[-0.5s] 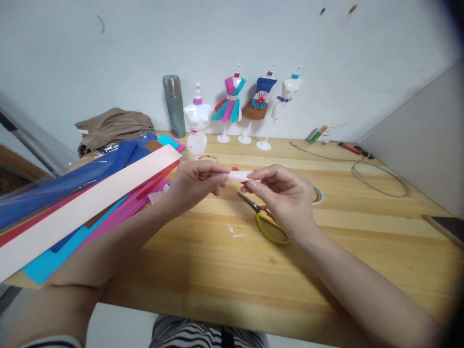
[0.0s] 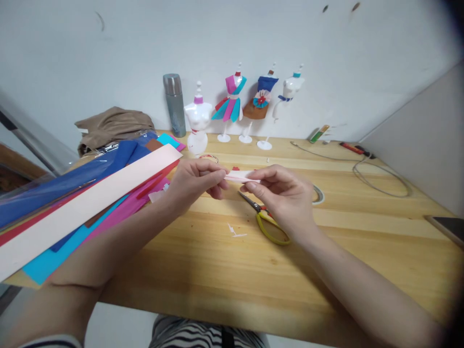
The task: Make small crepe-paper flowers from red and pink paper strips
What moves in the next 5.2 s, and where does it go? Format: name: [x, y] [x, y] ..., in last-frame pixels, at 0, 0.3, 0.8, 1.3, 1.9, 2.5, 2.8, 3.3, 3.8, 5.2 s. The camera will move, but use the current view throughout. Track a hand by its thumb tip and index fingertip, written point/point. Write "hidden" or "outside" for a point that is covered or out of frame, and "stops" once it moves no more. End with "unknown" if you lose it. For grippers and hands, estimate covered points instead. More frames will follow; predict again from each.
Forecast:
pleated pale pink crepe-paper strip: [238, 176] [236, 178] [234, 179] [233, 184] [233, 187] [228, 193] [228, 193] [231, 188] [232, 187] [241, 181]
left hand: [230, 174]/[228, 176] [228, 175]/[227, 175] [230, 178]/[228, 176] [230, 184]/[228, 184] [227, 187]/[225, 191] [220, 190]/[218, 196] [214, 189]/[214, 197] [213, 185]/[217, 193] [219, 187]/[223, 190] [235, 192]/[235, 191]
right hand: [245, 183]/[249, 182] [246, 182]/[251, 182] [246, 181]/[253, 182] [245, 183]/[251, 183] [242, 185]/[248, 187] [240, 190]/[244, 190] [241, 190]/[245, 189] [243, 184]/[250, 185] [245, 183]/[251, 184] [249, 176]/[255, 177]

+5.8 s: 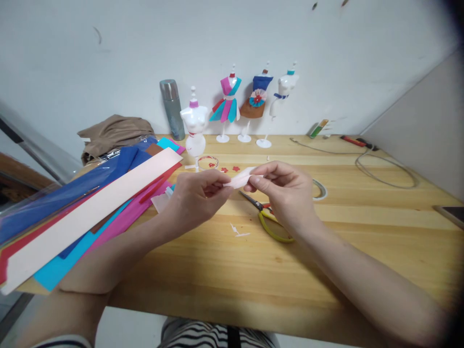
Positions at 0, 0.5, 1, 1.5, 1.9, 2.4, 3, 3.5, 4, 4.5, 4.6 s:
pleated pale pink crepe-paper strip: [241, 178] [239, 177] [238, 174] [238, 175] [238, 176] [239, 175] [235, 176] [231, 181] [236, 191] [229, 189] [229, 189]
left hand: [231, 190]/[232, 188] [225, 186]/[228, 184] [219, 179]/[222, 185] [225, 180]/[223, 182] [224, 180]/[220, 185] [223, 176]/[231, 179] [215, 175]/[225, 181] [214, 177]/[222, 177] [225, 191]/[221, 198] [209, 189]/[212, 197] [213, 190]/[212, 198]
right hand: [247, 176]/[253, 178] [248, 175]/[254, 178] [245, 179]/[252, 180] [247, 178]/[256, 178] [246, 180]/[257, 182] [247, 177]/[250, 172] [250, 176]/[245, 179] [243, 181]/[247, 188] [236, 190]/[238, 197] [234, 190]/[237, 193] [234, 190]/[238, 192]

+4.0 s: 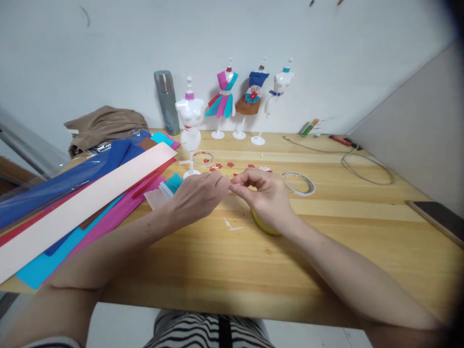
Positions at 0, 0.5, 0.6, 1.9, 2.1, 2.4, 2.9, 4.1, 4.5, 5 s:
pleated pale pink crepe-paper strip: [231, 186] [223, 184] [223, 184] [227, 178] [224, 178] [203, 178] [218, 208] [222, 205] [221, 207] [216, 214]
red and pink pleated paper flower: [275, 173] [275, 173] [275, 173] [264, 172] [251, 180] [221, 198] [206, 224] [210, 225] [208, 223] [211, 222]
left hand: [220, 186]/[215, 193] [204, 184]/[207, 192] [207, 185]/[206, 192] [217, 181]/[212, 191] [213, 184]/[209, 194] [196, 188]/[197, 197] [199, 211]/[197, 218] [197, 221]/[198, 225] [208, 228]/[203, 220] [199, 217]/[199, 222]
right hand: [230, 184]/[232, 191] [228, 185]/[231, 187] [228, 184]/[232, 187] [268, 172]/[263, 170] unknown

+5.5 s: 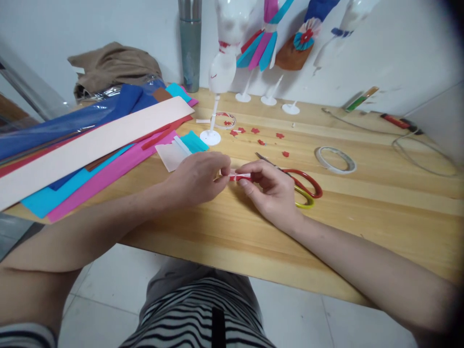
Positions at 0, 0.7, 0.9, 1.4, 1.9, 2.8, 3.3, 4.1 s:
red and pink pleated paper flower: [238, 179] [239, 178] [233, 180] [238, 180] [238, 180] [233, 182] [233, 182] [243, 165]
left hand: [223, 175]/[222, 179] [229, 180]/[229, 186] [235, 185]/[231, 185] [234, 184]/[231, 187] [233, 184]/[225, 191] [225, 186]/[215, 195] [229, 188]/[221, 196] [238, 173]/[238, 179]
right hand: [239, 180]/[238, 177] [239, 182]/[237, 173] [239, 180]/[241, 181] [240, 179]/[244, 182] [240, 177]/[243, 179] [236, 184]/[231, 187] [237, 183]/[235, 192] [242, 172]/[246, 180]

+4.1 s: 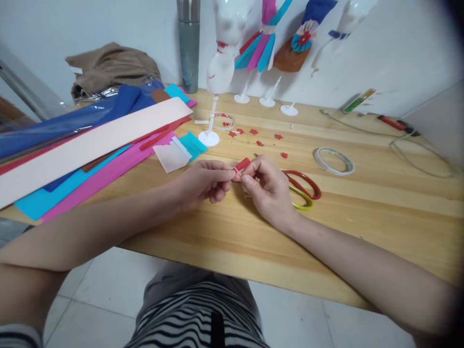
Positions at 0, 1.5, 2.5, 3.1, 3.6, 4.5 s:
pleated pale pink crepe-paper strip: [237, 177] [228, 180] [230, 180] [229, 181] [233, 166] [232, 171]
red and pink pleated paper flower: [241, 166] [230, 170] [238, 173] [238, 180] [237, 182] [232, 182]
left hand: [236, 174]/[237, 180] [218, 174]/[212, 186] [214, 166]/[219, 173] [218, 172]/[227, 177] [239, 179]/[238, 158] [232, 182]/[237, 165]
right hand: [241, 173]/[244, 181] [236, 183]/[236, 190] [251, 171]/[248, 150] [237, 182]/[240, 182] [239, 176]/[244, 179] [236, 177]/[239, 186]

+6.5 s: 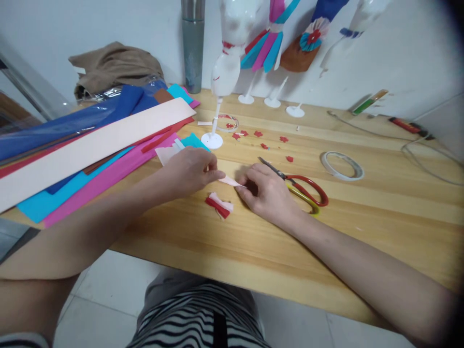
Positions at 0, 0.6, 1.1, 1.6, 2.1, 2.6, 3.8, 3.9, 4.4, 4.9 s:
pleated pale pink crepe-paper strip: [229, 181] [231, 184] [231, 182] [218, 201] [231, 191] [241, 187] [220, 200] [221, 201] [228, 186] [222, 198]
left hand: [222, 176]/[210, 183] [231, 183]/[222, 189] [225, 190]/[217, 191] [215, 199]/[214, 203] [233, 182]/[230, 185] [229, 182]/[222, 193] [217, 200]/[218, 200] [217, 199]/[217, 201] [213, 202]/[216, 201] [206, 194]/[215, 203]
right hand: [238, 186]/[242, 189] [235, 188]/[240, 192] [241, 186]/[246, 194] [228, 206]/[234, 215] [237, 193]/[241, 203] [239, 188]/[242, 192] [228, 205]/[235, 214] [227, 204]/[236, 213] [237, 191]/[244, 199] [229, 201]/[235, 208]

